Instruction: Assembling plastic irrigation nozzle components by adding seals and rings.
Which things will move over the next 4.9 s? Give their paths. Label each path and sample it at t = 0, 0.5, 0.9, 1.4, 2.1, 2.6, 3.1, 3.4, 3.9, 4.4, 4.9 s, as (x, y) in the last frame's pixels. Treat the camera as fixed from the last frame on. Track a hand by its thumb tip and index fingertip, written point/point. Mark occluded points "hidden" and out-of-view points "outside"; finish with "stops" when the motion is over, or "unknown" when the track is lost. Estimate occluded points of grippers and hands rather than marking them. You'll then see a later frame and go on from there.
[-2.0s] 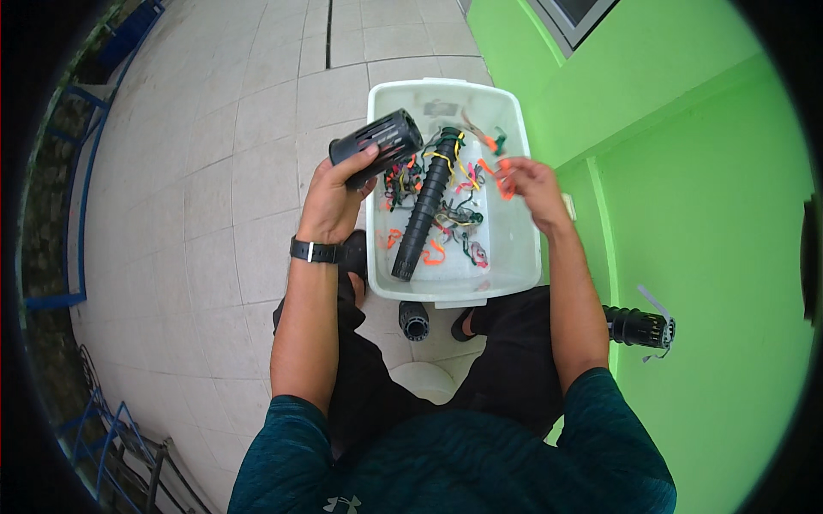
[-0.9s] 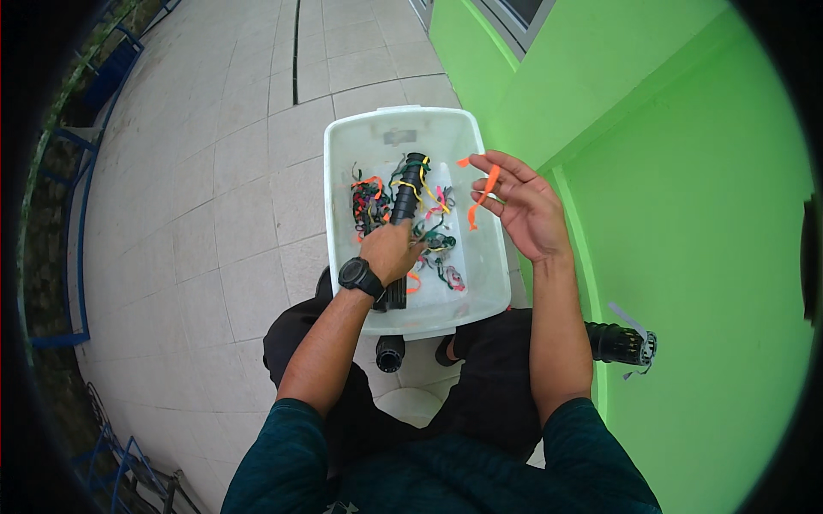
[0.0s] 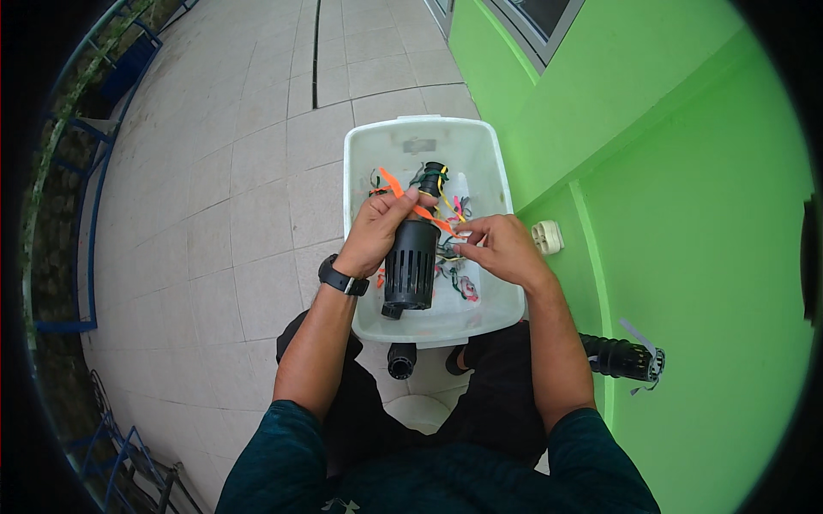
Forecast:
black slotted plastic cup: (410, 265) (418, 282) (424, 261) (420, 208) (413, 206) (419, 207) (415, 207) (414, 208) (416, 223) (400, 218) (400, 211)
orange ribbon strip: (419, 208) (422, 227) (462, 201) (483, 185) (486, 204) (481, 213) (470, 212) (463, 224) (470, 218) (465, 234) (457, 211)
left hand: (416, 192)/(435, 207) (440, 228)/(444, 239) (418, 195)/(430, 206) (404, 203)/(420, 190) (404, 213)/(411, 187) (411, 219)/(416, 188) (406, 219)/(415, 191) (406, 221)/(413, 192) (400, 235)/(415, 201) (389, 224)/(404, 197) (387, 204)/(402, 189)
right hand: (462, 238)/(461, 229) (428, 215)/(421, 216) (469, 179)/(460, 183) (472, 175)/(469, 174) (463, 196)/(465, 193) (466, 198)/(464, 193) (468, 193)/(466, 188) (461, 199)/(461, 196) (446, 225)/(455, 192) (447, 232)/(447, 222) (473, 205)/(460, 198)

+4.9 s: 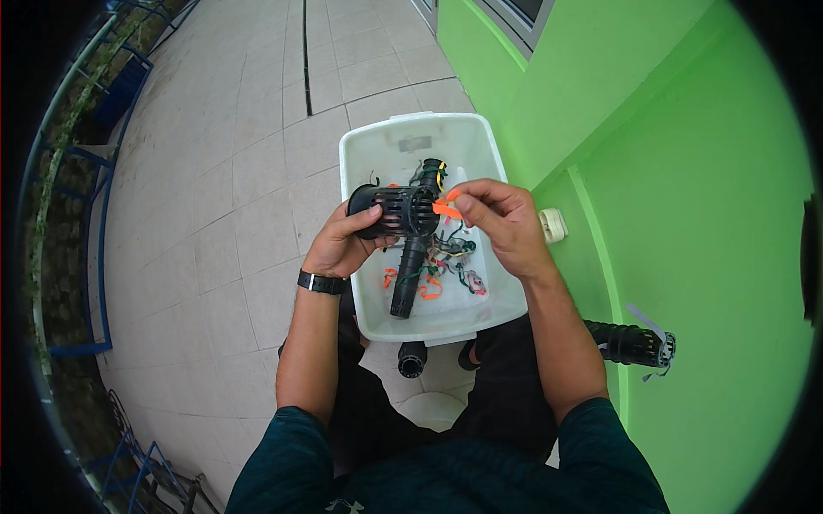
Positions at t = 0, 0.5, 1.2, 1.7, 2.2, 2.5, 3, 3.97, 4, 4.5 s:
black slotted plastic cup: (392, 212) (390, 212) (387, 211) (431, 181) (478, 207) (615, 404) (605, 424) hidden hidden hidden
orange ribbon strip: (446, 208) (449, 218) (429, 226) (437, 220) (436, 199) (636, 378) (612, 418) hidden hidden hidden
left hand: (377, 206)/(393, 190) (376, 209)/(390, 188) (373, 207)/(386, 190) (415, 209)/(405, 215) (358, 203)/(358, 212) (362, 219)/(361, 215) (358, 286)/(355, 282) (420, 352)/(404, 349) (425, 354)/(407, 349) (416, 351)/(420, 356)
right hand: (461, 201)/(448, 194) (429, 219)/(426, 214) (417, 229)/(409, 230) (422, 219)/(426, 204) (463, 220)/(506, 173) (612, 399)/(660, 341) (602, 422)/(622, 415) (444, 267)/(441, 263) (440, 265)/(438, 262) (431, 265)/(430, 261)

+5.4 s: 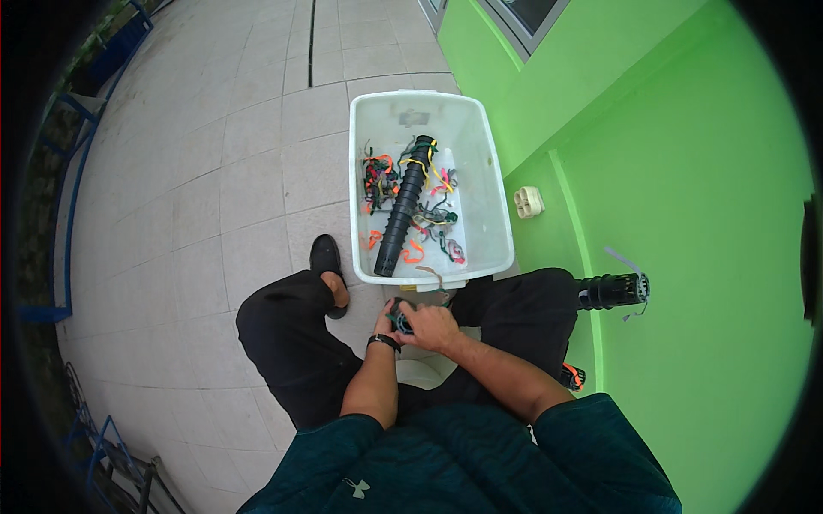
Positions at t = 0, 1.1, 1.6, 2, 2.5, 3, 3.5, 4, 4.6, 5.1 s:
black slotted plastic cup: (404, 316) (455, 308) (435, 336) (422, 346) (420, 351) (425, 348) (430, 347) (429, 346) (432, 349) (422, 345)
green and beige ribbon strips: (435, 290) (478, 296) (481, 304) (466, 318) (485, 311) (490, 319) (486, 325) (469, 317) (480, 321) (461, 335)
left hand: (394, 297)/(408, 302) (375, 279)/(378, 275) (354, 302)/(377, 272) (354, 320)/(366, 280) (359, 329)/(368, 282) (371, 332)/(384, 283) (386, 338)/(395, 288) (391, 341)/(394, 284) (404, 355)/(411, 309) (387, 349)/(394, 295)
right hand: (398, 336)/(407, 309) (446, 323)/(468, 275) (498, 305)/(485, 294) (478, 317)/(473, 310) (472, 308)/(468, 307) (471, 311)/(468, 307) (472, 315)/(469, 311) (475, 319)/(472, 300) (458, 321)/(471, 285) (458, 329)/(472, 308)

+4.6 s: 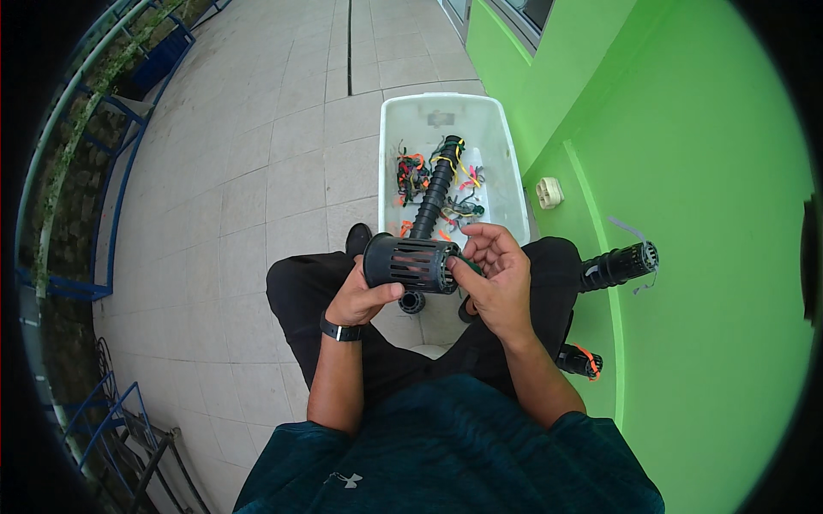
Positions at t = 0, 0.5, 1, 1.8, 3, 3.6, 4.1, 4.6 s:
black slotted plastic cup: (411, 265) (405, 264) (403, 261) (399, 258) (400, 253) (447, 227) (461, 224) (455, 232)
green and beige ribbon strips: (471, 265) (448, 271) (454, 257) (447, 269) (435, 273) (440, 268) (447, 262) (427, 238)
left hand: (400, 289)/(411, 253) (386, 284)/(400, 245) (388, 258)/(398, 241) (382, 263)/(391, 242) (384, 262)/(389, 237) (417, 261)/(411, 253) (428, 250)/(424, 247) (380, 236)/(386, 234)
right hand: (449, 263)/(462, 232) (448, 267)/(456, 243) (463, 262)/(454, 253) (426, 266)/(419, 266) (420, 269)/(410, 268) (427, 266)/(434, 251) (438, 258)/(445, 241) (438, 255)/(474, 220)

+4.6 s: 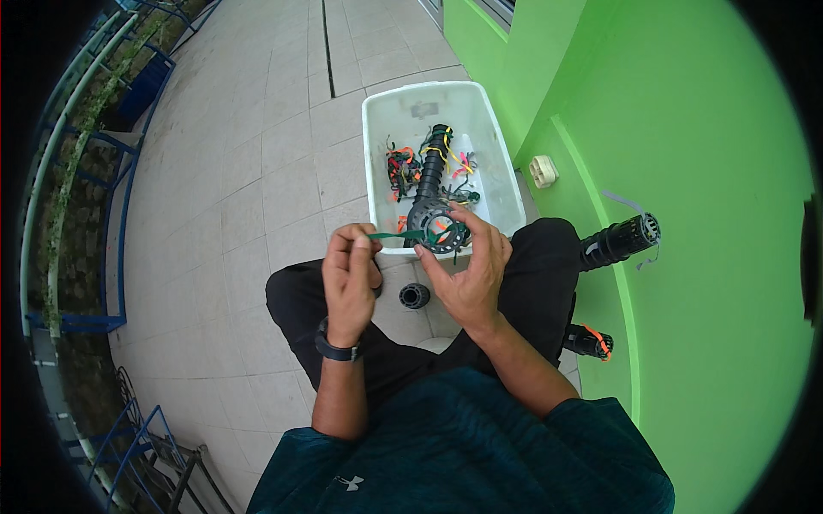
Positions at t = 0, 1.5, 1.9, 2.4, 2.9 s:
black slotted plastic cup: (438, 226) (626, 325) (613, 350) (601, 355) (593, 352)
green and beige ribbon strips: (411, 235) (609, 325) (607, 341) (597, 352) (594, 348)
left hand: (362, 239)/(368, 237) (396, 262)/(396, 261) (403, 272)/(400, 265) (398, 273)/(396, 267) (399, 276)/(397, 271)
right hand: (424, 252)/(456, 212) (631, 337)/(654, 304) (610, 351)/(633, 342) (590, 362)/(604, 351) (579, 369)/(592, 360)

